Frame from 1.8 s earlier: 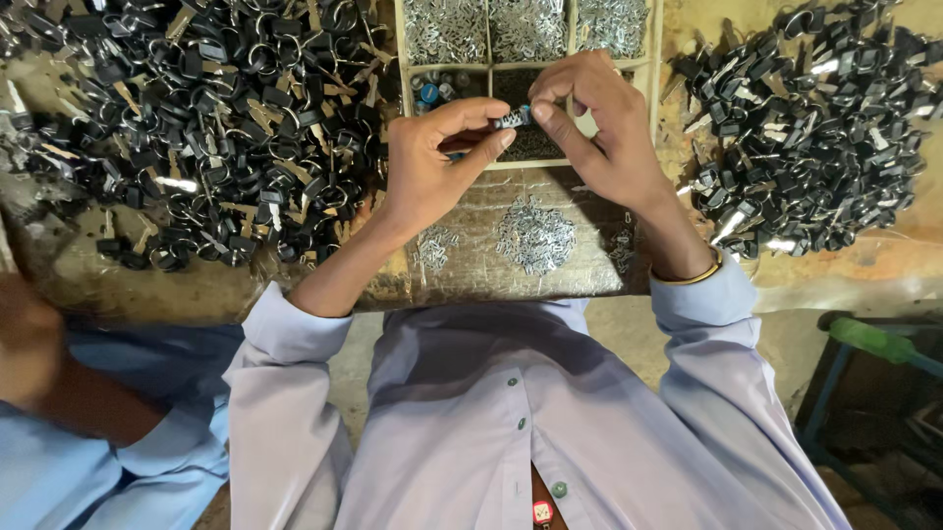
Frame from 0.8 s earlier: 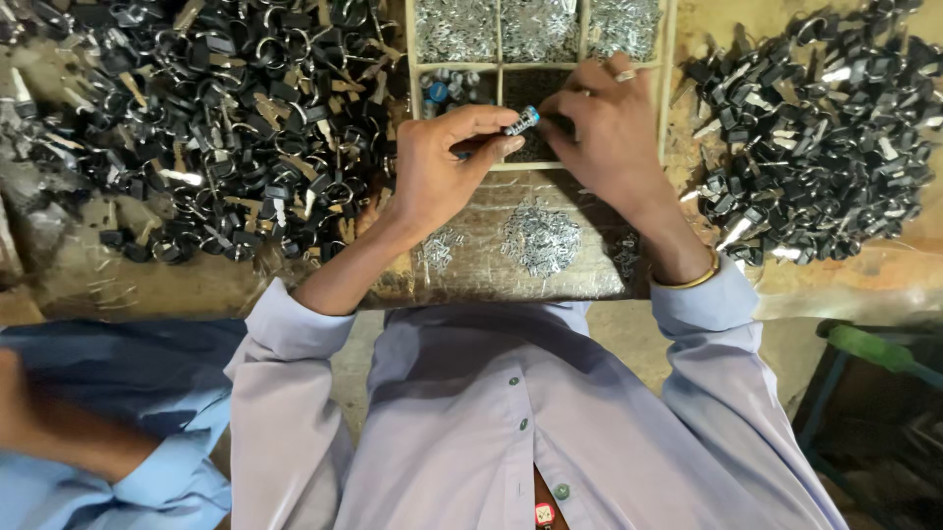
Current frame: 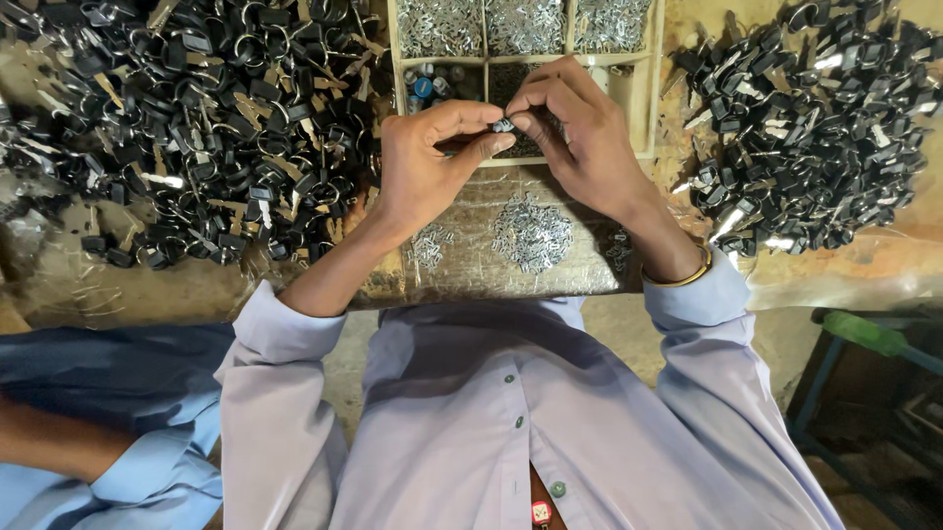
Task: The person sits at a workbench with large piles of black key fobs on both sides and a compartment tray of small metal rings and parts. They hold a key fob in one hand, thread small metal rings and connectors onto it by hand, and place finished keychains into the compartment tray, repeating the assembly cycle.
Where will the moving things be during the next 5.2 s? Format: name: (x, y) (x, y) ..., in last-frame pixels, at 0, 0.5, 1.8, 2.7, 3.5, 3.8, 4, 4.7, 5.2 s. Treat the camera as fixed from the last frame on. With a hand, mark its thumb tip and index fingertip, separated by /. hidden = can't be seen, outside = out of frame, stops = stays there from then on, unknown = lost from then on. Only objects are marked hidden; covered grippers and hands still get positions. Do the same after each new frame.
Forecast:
right hand: (516, 120)/(520, 105) (513, 128)/(512, 118) (539, 105)/(546, 97) (517, 132)/(510, 117) (534, 92)/(544, 90) (521, 115)/(515, 108) (520, 119)/(512, 109) (529, 121)/(523, 108) (539, 117)/(534, 95)

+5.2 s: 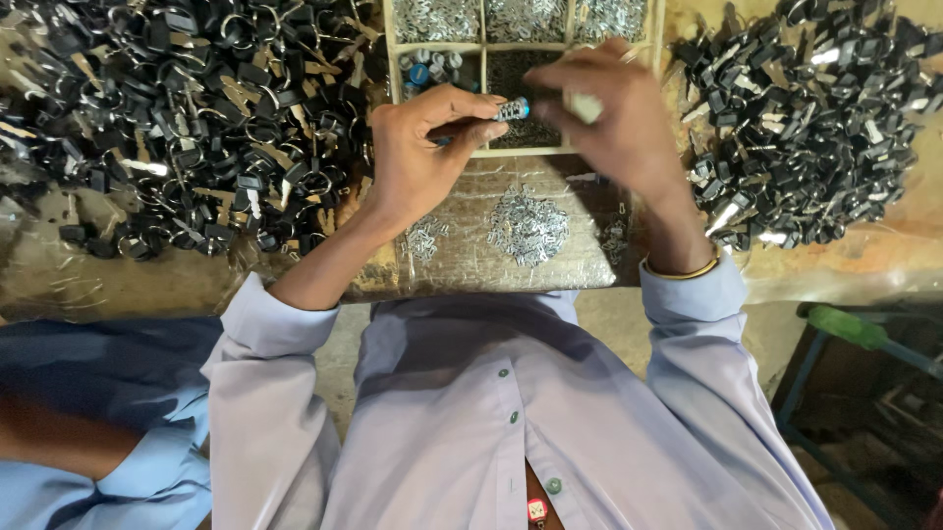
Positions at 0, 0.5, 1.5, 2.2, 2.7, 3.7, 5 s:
lock cylinder with blue cap: (511, 110) (510, 115) (479, 293) (479, 289) (426, 293) (495, 288) (496, 287)
left hand: (499, 122)/(496, 109) (497, 128)/(492, 109) (474, 304)/(469, 285) (471, 300)/(467, 284) (424, 306)/(415, 293) (488, 302)/(484, 282) (482, 302)/(482, 283)
right hand: (537, 106)/(534, 83) (608, 188)/(616, 180) (566, 304)/(563, 296) (494, 293)/(506, 278) (455, 278)/(445, 248) (513, 300)/(512, 289) (503, 297)/(512, 281)

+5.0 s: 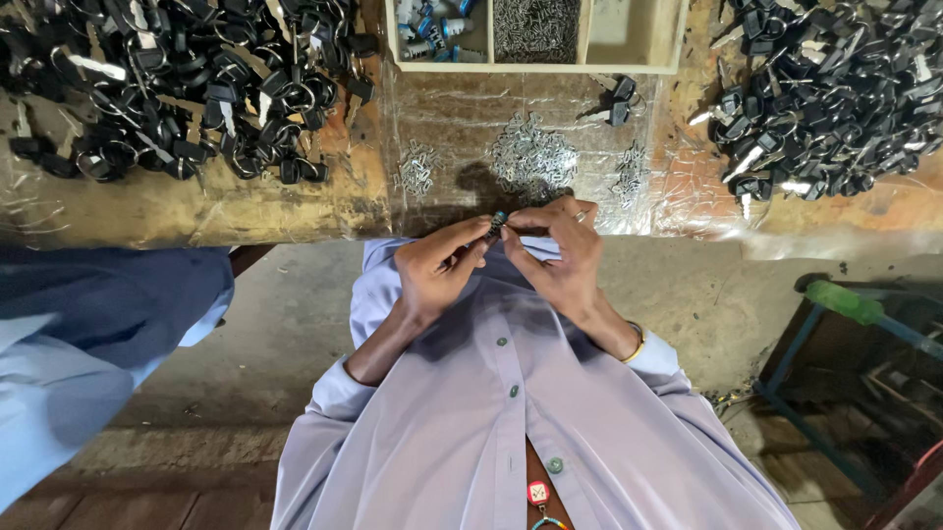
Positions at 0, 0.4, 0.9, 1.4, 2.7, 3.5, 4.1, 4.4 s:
lock cylinder with blue cap: (497, 224) (507, 228) (500, 227) (494, 225) (433, 226) (485, 224) (485, 226) (466, 226)
left hand: (480, 241)/(480, 219) (492, 245)/(493, 226) (492, 240)/(487, 220) (486, 238)/(483, 219) (427, 241)/(420, 224) (480, 242)/(475, 220) (476, 246)/(472, 227) (462, 243)/(454, 223)
right hand: (503, 232)/(515, 214) (598, 191)/(606, 171) (565, 241)/(586, 214) (570, 235)/(577, 221) (455, 212)/(448, 174) (533, 229)/(531, 223) (489, 252)/(489, 234) (493, 239)/(509, 204)

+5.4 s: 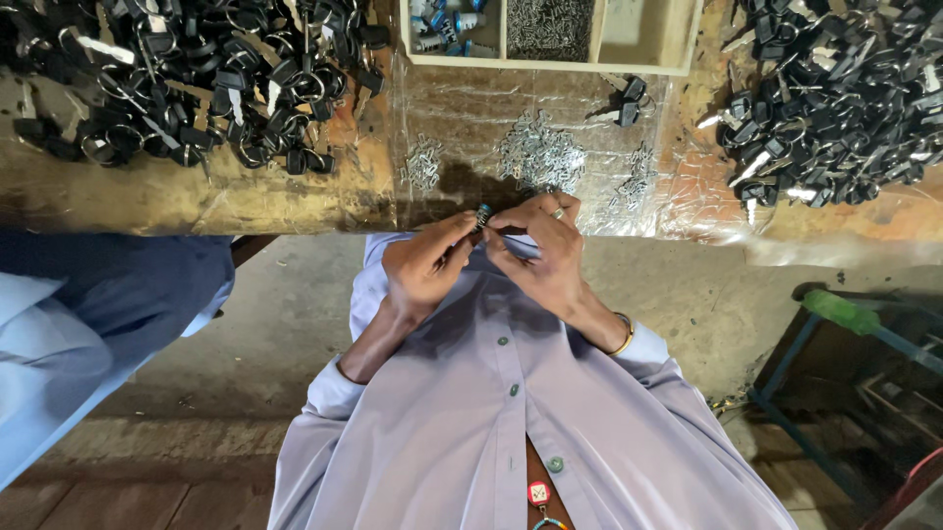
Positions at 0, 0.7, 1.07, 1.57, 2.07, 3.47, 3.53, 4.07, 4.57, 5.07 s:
lock cylinder with blue cap: (482, 218) (497, 245) (503, 222) (507, 231) hidden hidden hidden hidden hidden hidden
bunch of black-headed keys: (626, 103) (633, 135) (583, 207) (556, 231) hidden hidden hidden hidden hidden hidden
left hand: (469, 238)/(468, 217) (498, 252)/(497, 228) (495, 227)/(499, 208) (507, 244)/(502, 222) (510, 241)/(502, 218) (510, 12)/outside (517, 17)/outside (536, 3)/outside outside (529, 5)/outside
right hand: (489, 236)/(497, 220) (627, 142)/(645, 124) (567, 222)/(574, 202) (534, 244)/(524, 230) outside (646, 132)/(649, 109) (641, 119)/(646, 98) (574, 1)/outside outside outside

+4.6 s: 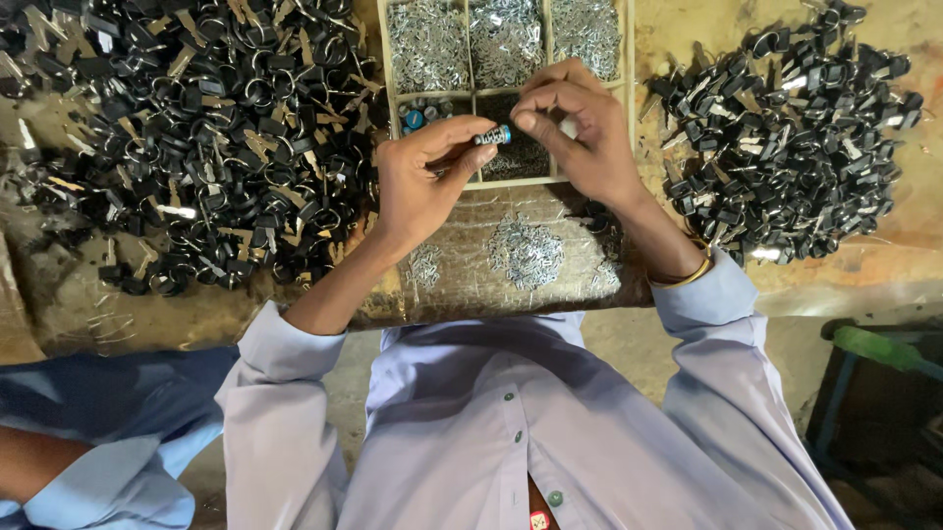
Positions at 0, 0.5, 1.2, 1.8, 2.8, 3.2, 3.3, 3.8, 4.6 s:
lock cylinder with blue cap: (492, 137) (489, 142) (486, 143) (489, 141) (482, 148) (485, 144) (486, 145) (488, 142) (483, 156)
left hand: (489, 150)/(488, 124) (489, 156)/(483, 132) (486, 156)/(480, 134) (487, 158)/(481, 136) stops
right hand: (520, 123)/(519, 114) (505, 136)/(497, 127) (504, 140)/(493, 128) (508, 137)/(504, 126) (498, 146)/(492, 134) (504, 142)/(497, 131) (505, 142)/(498, 130) (507, 143)/(508, 132) (494, 157)/(487, 149)

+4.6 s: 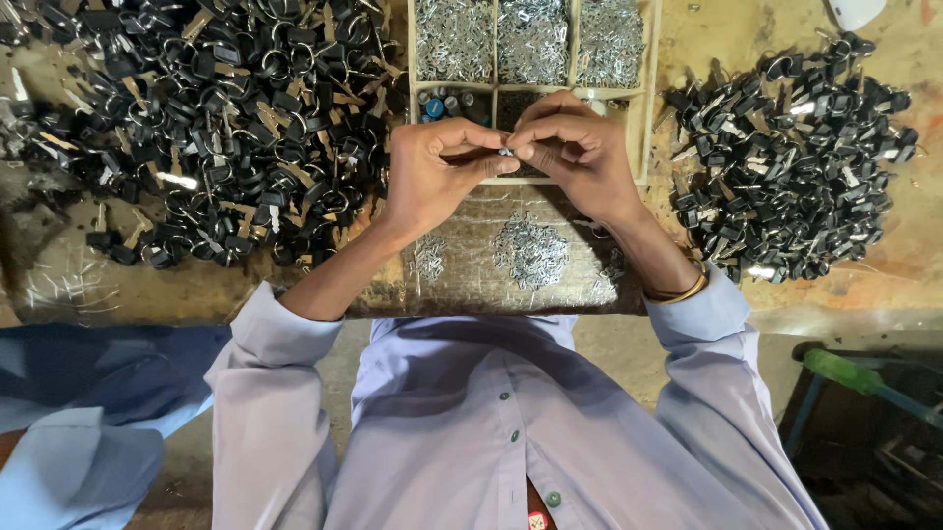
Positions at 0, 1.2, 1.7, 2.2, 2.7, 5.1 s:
left hand: (509, 159)/(503, 137) (187, 342)/(176, 329) (140, 389)/(116, 400) outside/(47, 517) outside unknown
right hand: (518, 152)/(512, 143) (519, 160)/(508, 151) (520, 150)/(516, 134) (516, 157)/(518, 140) (518, 157)/(520, 135) (534, 154)/(537, 136)

